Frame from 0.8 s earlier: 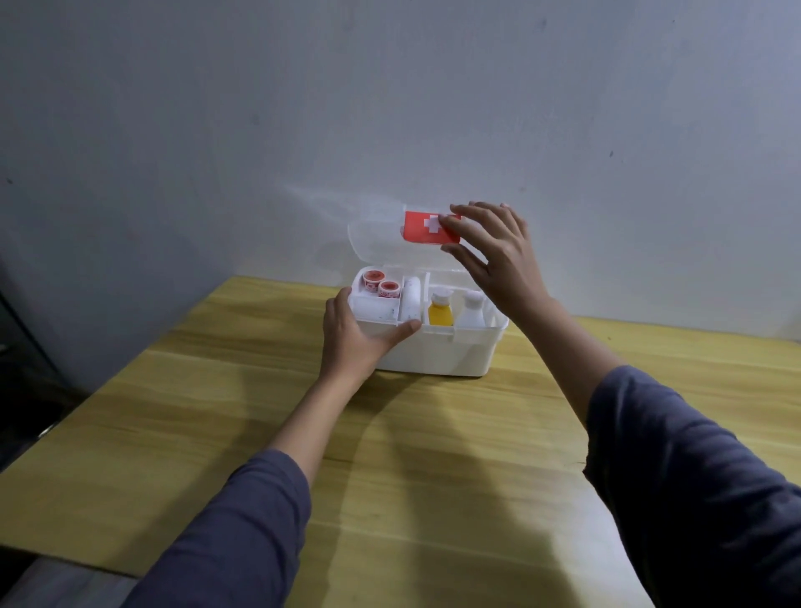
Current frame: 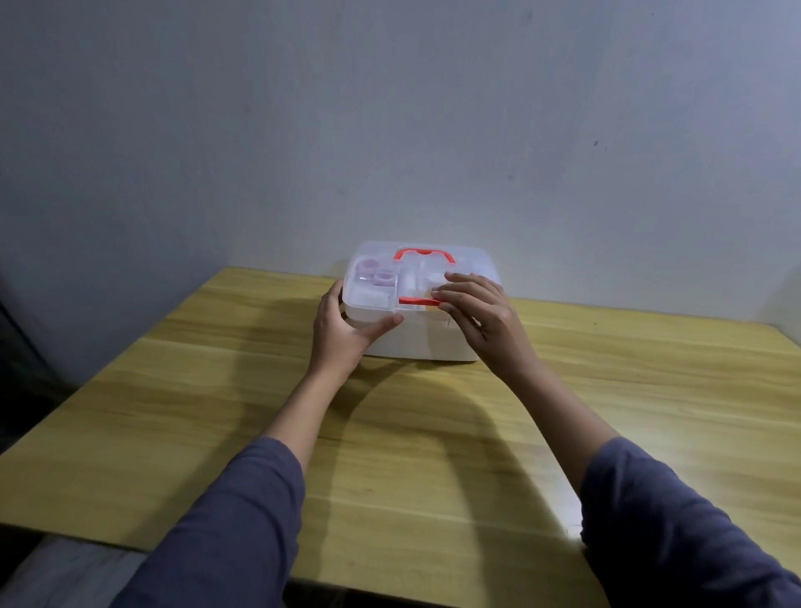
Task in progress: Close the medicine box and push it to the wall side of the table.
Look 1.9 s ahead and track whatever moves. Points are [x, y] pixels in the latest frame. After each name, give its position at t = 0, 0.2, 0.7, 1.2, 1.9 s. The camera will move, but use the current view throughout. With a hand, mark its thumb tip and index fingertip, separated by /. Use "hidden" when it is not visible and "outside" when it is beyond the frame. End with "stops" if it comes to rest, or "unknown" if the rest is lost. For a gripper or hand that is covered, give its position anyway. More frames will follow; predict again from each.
white medicine box with clear lid and red latch: [421, 302] [422, 303] [422, 303] [422, 303] [481, 302]
left hand: [403, 315]/[353, 280] [404, 316]/[355, 278] [387, 312]/[351, 279] [387, 312]/[352, 279] [443, 292]/[408, 261]
right hand: [443, 298]/[436, 294] [443, 302]/[437, 296] [435, 319]/[440, 282] [428, 315]/[440, 279] [524, 287]/[556, 261]

